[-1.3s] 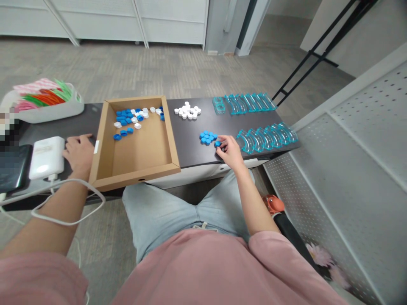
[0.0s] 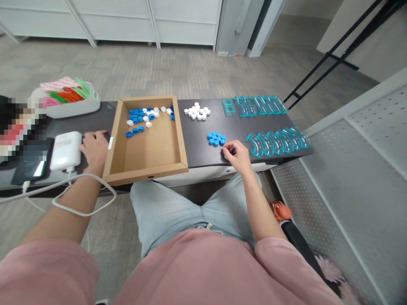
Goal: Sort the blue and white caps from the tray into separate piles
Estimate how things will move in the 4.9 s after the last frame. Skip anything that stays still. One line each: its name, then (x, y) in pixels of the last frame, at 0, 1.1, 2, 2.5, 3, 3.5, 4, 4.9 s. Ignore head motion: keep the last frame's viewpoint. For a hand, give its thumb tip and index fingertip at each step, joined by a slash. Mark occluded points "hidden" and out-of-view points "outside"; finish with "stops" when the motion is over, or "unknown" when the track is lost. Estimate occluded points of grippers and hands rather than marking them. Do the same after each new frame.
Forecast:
blue bottle cap: (142, 129) (157, 136) (230, 134) (227, 136) (225, 137) (224, 136) hidden hidden
blue bottle cap: (135, 131) (135, 131) (135, 131) (135, 131) (135, 131) (135, 131) (135, 131) (192, 125)
right hand: (222, 148)/(223, 149) (153, 140)/(157, 137) (225, 134)/(229, 135) (225, 136)/(223, 134) (225, 138)/(221, 136) (226, 139)/(222, 132) (193, 127)/(189, 126) (188, 128)/(185, 127)

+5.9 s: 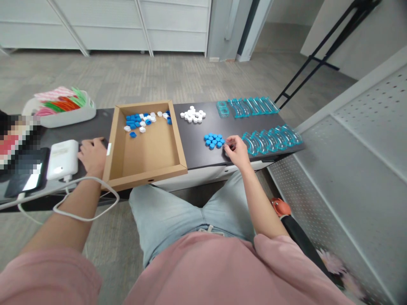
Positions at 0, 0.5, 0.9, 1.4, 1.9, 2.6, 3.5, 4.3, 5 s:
white bottle cap: (142, 130) (142, 130) (142, 136) (200, 112) (204, 118) (204, 118) (204, 118) hidden hidden
white bottle cap: hidden hidden hidden hidden (154, 120) (154, 119) (210, 120) (205, 117) (205, 117)
blue bottle cap: hidden hidden hidden (140, 123) (140, 123) (140, 123) (140, 123) (140, 123) (141, 133)
left hand: (99, 144)/(101, 142) (103, 144)/(104, 140) (107, 144)/(104, 140) stops
right hand: (224, 145)/(226, 142) (157, 134)/(153, 131) (144, 137)/(140, 138) (197, 112)/(200, 115) (208, 120)/(208, 116) (157, 122)/(152, 119) (208, 121)/(212, 119) (202, 119)/(207, 118) (144, 138)/(142, 137)

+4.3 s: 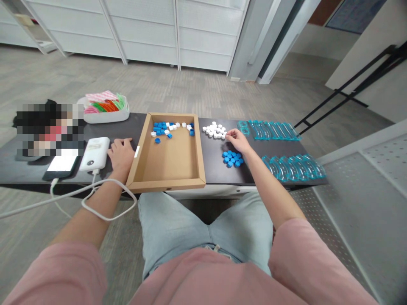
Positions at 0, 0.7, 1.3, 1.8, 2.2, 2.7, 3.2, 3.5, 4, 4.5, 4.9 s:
blue bottle cap: (170, 136) (166, 140) (250, 161) (243, 167) (242, 165) (242, 165) (242, 165) hidden hidden hidden hidden
blue bottle cap: (157, 141) (157, 141) (157, 141) (157, 141) (157, 141) (157, 141) (160, 147) (225, 150) (237, 174) (236, 169) hidden
right hand: (222, 135)/(227, 135) (165, 144)/(163, 143) (246, 163)/(251, 160) (242, 172)/(246, 170) (245, 169)/(251, 170) (177, 145)/(176, 143) (160, 151)/(155, 151) (222, 152)/(222, 148) (234, 173)/(236, 173) (234, 175)/(233, 175) (208, 156)/(207, 154)

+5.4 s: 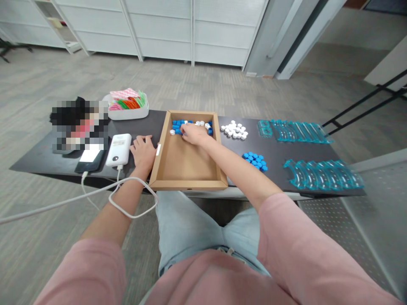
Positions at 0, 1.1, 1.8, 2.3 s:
white bottle cap: (182, 131) (248, 137) stops
blue bottle cap: hidden (180, 136) (179, 133) (219, 149)
right hand: (185, 135)/(182, 134) (249, 142)/(251, 136) (179, 133)/(180, 136) (218, 152)/(215, 149)

